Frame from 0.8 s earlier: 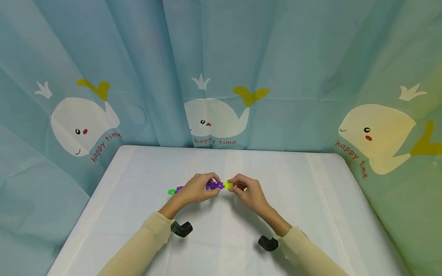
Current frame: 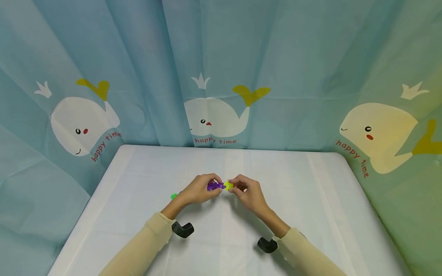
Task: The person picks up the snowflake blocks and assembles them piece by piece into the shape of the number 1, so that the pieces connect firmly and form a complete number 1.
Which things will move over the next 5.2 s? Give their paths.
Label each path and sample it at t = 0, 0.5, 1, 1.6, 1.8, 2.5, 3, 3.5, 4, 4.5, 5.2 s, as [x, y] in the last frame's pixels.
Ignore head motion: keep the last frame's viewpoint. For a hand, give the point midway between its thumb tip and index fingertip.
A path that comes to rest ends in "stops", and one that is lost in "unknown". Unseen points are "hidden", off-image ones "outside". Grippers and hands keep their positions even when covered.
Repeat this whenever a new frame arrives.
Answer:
chain of colorful snowflake blocks: [209, 187] [210, 184] [211, 185] [210, 196] [212, 199] [216, 203] [221, 203] [226, 200] [228, 198] [228, 194] [227, 193]
right hand: [237, 186] [239, 183] [239, 179] [240, 180] [239, 181] [241, 179] [239, 177] [242, 174] [243, 172] stops

